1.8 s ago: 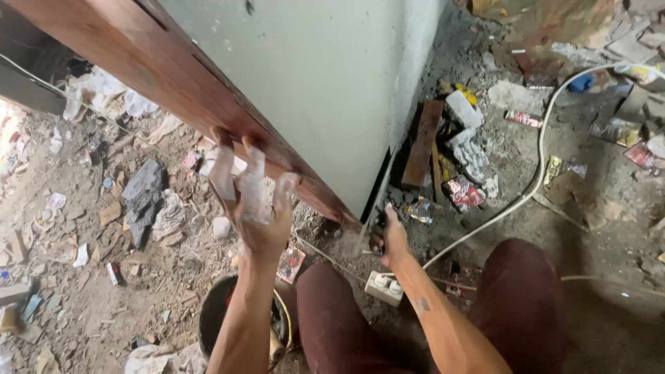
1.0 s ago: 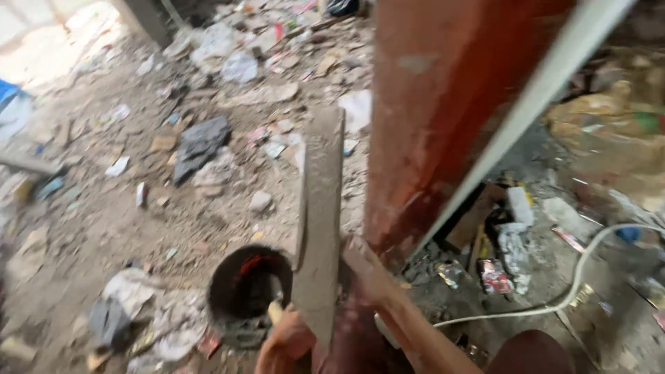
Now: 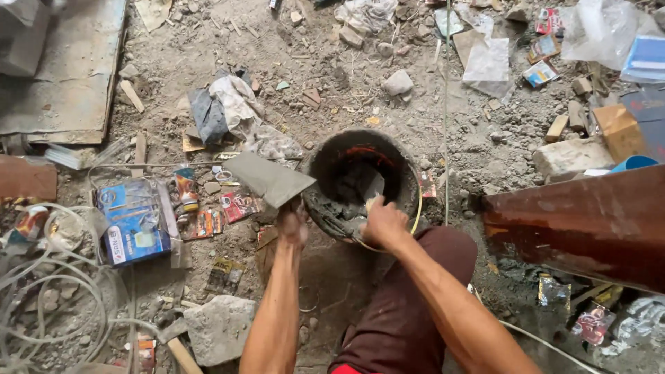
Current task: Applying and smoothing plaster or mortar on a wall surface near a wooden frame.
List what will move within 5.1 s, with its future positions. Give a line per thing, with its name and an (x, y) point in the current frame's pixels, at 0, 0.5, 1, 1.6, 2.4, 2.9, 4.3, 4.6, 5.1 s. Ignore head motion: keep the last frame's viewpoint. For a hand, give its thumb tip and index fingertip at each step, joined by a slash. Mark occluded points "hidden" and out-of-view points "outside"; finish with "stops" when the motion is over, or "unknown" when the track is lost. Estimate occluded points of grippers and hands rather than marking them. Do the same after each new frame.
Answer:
large rectangular steel plastering trowel: (270, 180) (279, 145) (300, 112) (313, 99) (325, 100) (332, 101) (296, 136) (291, 139) (243, 161)
small wooden-handled trowel: (374, 193) (380, 179) (396, 167) (370, 188) (415, 176) (392, 198) (364, 221) (369, 202) (378, 197)
round mortar bucket with yellow handle: (362, 185) (371, 179) (378, 176) (382, 178) (386, 183) (388, 182) (386, 179) (380, 180) (329, 198)
left hand: (288, 194)/(293, 189) (306, 161)/(317, 154) (317, 142)/(328, 144) (328, 140)/(338, 149) (338, 158)/(338, 150) (340, 150)/(342, 153) (324, 174)/(330, 167) (302, 171)/(312, 163) (289, 211)/(293, 199)
right hand: (365, 226)/(380, 202) (398, 210)/(397, 194) (412, 198)/(409, 185) (397, 211)/(386, 192) (423, 224)/(420, 207) (405, 231)/(400, 208) (370, 233)/(375, 239) (383, 231)/(383, 237) (403, 252)/(399, 243)

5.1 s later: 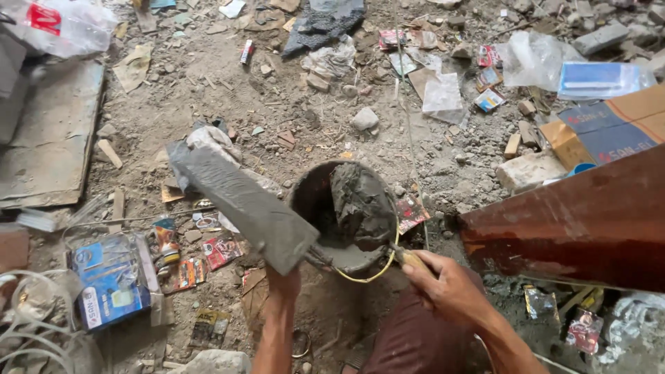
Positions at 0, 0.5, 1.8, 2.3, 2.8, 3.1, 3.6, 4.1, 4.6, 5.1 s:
large rectangular steel plastering trowel: (244, 204) (334, 224) (314, 223) (485, 282) outside outside outside outside hidden hidden
small wooden-handled trowel: (374, 223) (364, 234) hidden hidden hidden hidden hidden hidden hidden hidden
left hand: (292, 247)/(294, 234) (381, 258)/(382, 244) (346, 296)/(349, 282) unknown
right hand: (407, 269)/(402, 262) (387, 301)/(399, 255) (408, 235)/(416, 222) unknown

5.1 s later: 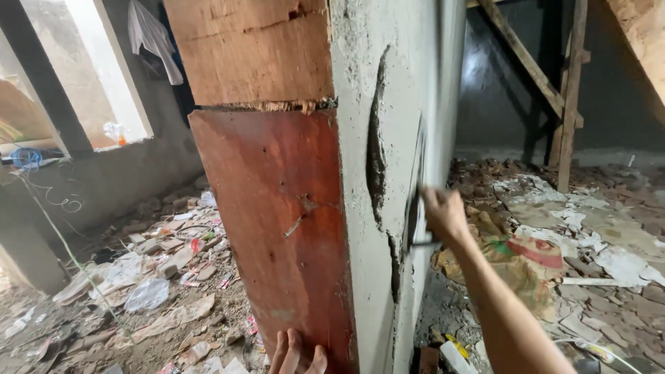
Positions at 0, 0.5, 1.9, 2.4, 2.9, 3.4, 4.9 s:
large rectangular steel plastering trowel: (418, 192) (389, 208) (415, 352) (450, 298) outside (415, 317) (414, 337)
left hand: (311, 343)/(315, 343) (336, 356)/(317, 330) outside/(297, 353) (347, 369)/(329, 331) outside/(333, 342) outside/(343, 359) outside
right hand: (423, 192)/(423, 215) (406, 205)/(419, 236) (429, 343)/(414, 354) (481, 281)/(458, 268) outside (433, 309)/(415, 324) (429, 334)/(414, 347)

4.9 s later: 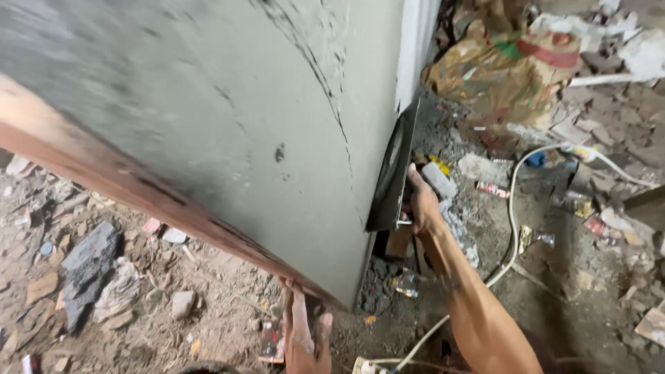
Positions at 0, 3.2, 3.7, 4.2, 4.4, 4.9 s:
large rectangular steel plastering trowel: (395, 171) hidden (381, 174) outside hidden hidden

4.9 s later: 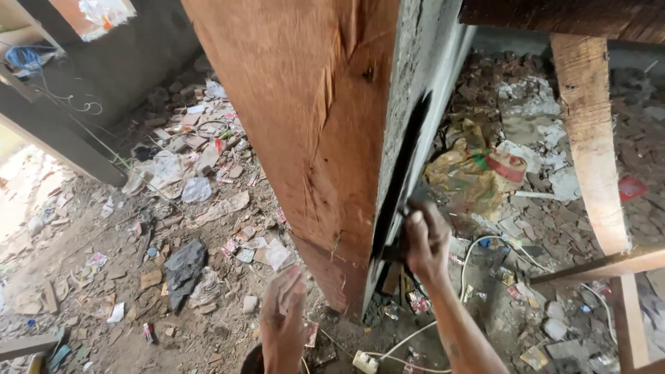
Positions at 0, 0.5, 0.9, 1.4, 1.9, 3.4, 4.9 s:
large rectangular steel plastering trowel: (407, 187) (421, 233) (421, 202) (440, 234) (378, 223) (439, 216) (477, 134)
left hand: (299, 289)/(297, 269) (345, 261)/(323, 243) (342, 265)/(324, 257) (344, 234)/(318, 222) (354, 230)/(316, 223) (328, 261)/(335, 217) (319, 271)/(331, 213)
right hand: (416, 214)/(405, 207) (437, 247)/(425, 258) (445, 215)/(436, 230) (460, 260)/(432, 265) (414, 262)/(395, 237) (479, 254)/(434, 230) (508, 143)/(483, 164)

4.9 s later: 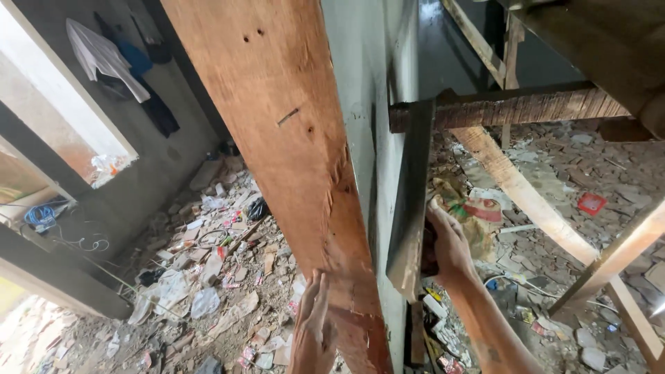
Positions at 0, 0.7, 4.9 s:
large rectangular steel plastering trowel: (412, 203) (415, 141) (372, 193)
left hand: (320, 327)/(322, 275) (334, 293)/(324, 262) unknown
right hand: (432, 206)/(421, 222) (440, 164)/(419, 178) (409, 205)/(390, 205)

